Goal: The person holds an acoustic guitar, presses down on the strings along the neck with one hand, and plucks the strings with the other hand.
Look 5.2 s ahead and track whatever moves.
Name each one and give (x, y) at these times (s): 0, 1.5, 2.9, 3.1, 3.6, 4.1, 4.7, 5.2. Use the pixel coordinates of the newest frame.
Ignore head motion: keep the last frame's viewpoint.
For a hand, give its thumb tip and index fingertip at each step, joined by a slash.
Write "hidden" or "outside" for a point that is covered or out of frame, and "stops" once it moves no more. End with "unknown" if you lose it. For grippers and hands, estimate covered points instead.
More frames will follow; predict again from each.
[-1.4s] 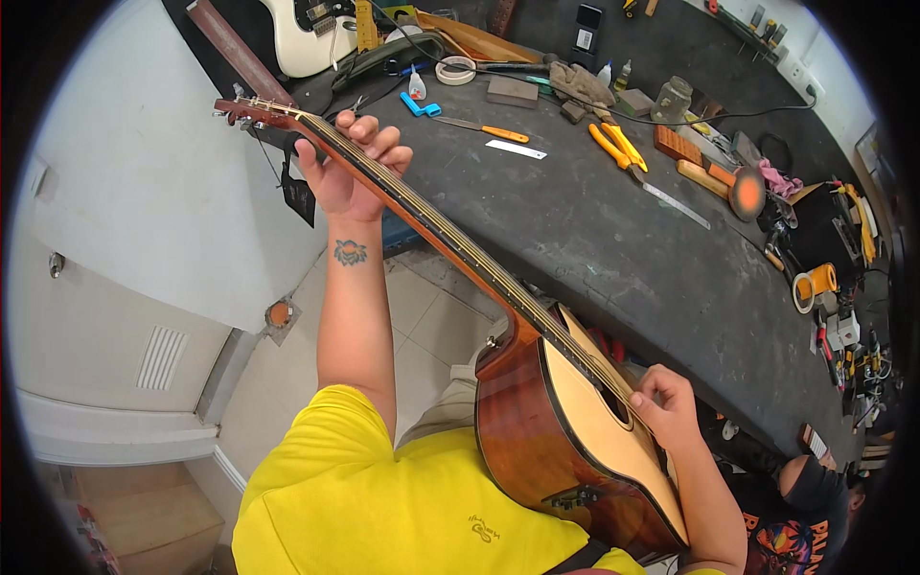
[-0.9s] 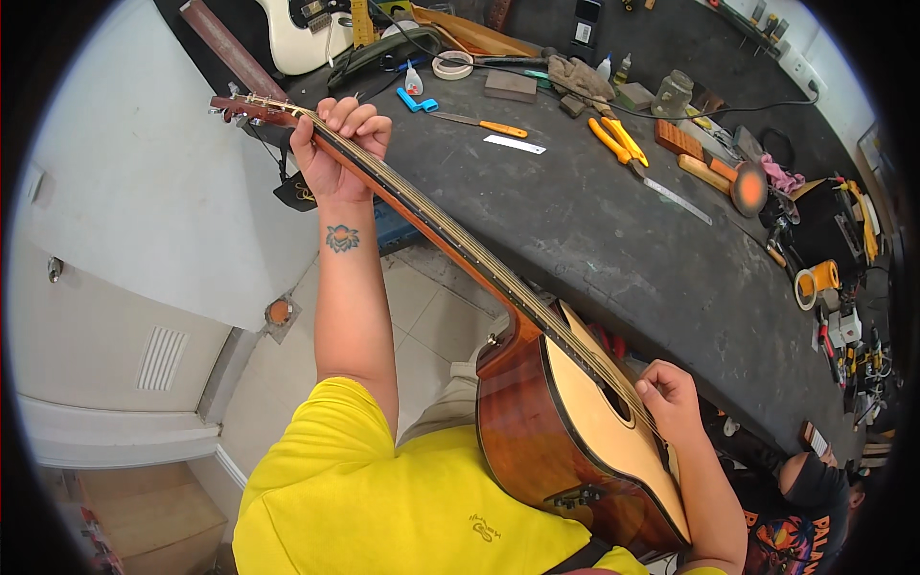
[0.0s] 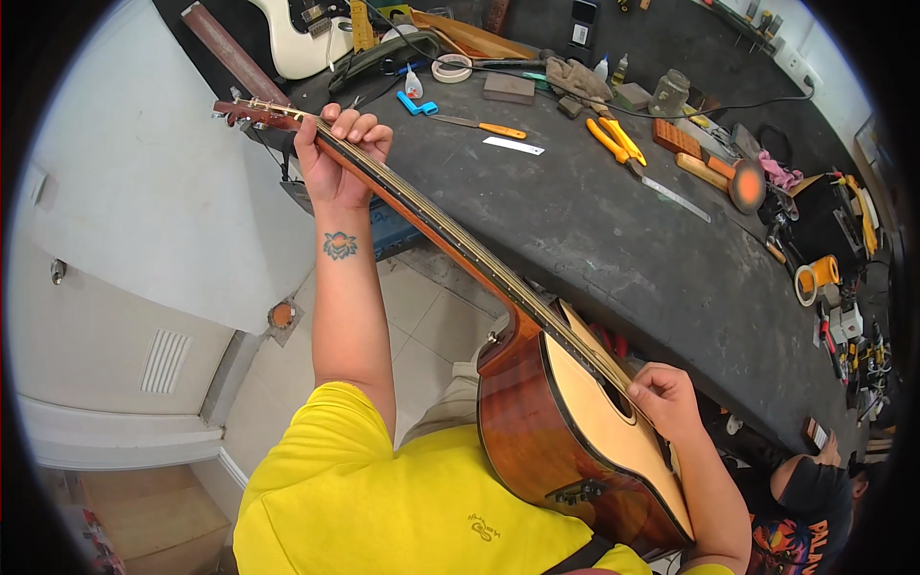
left hand: (304, 112)/(327, 116) (308, 137)/(332, 127) (327, 113)/(341, 138) (323, 116)/(336, 140) (327, 116)/(341, 137) (314, 126)/(339, 138) stops

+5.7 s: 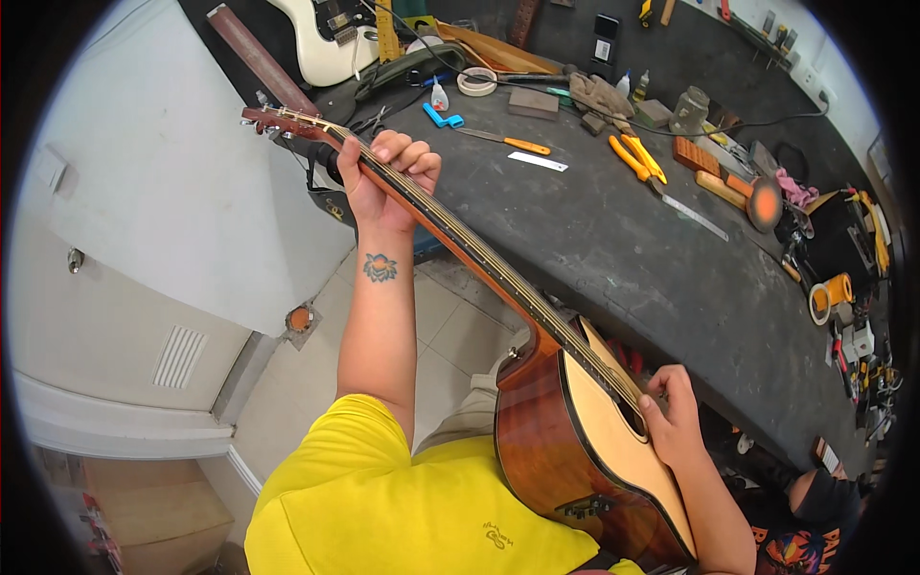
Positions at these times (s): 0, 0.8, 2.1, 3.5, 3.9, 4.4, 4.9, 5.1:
left hand: (342, 137)/(372, 153) (329, 152)/(368, 151) (326, 156)/(360, 155) (334, 128)/(358, 121) (337, 124)/(350, 116) (328, 135)/(351, 127) (345, 156)/(377, 143) (350, 180)/(400, 181)
right hand: (646, 398)/(655, 387) (649, 405)/(656, 395) (639, 403)/(659, 413) (658, 392)/(665, 401) (648, 402)/(658, 413) (644, 407)/(657, 404) (643, 405)/(653, 409) (641, 404)/(651, 409)

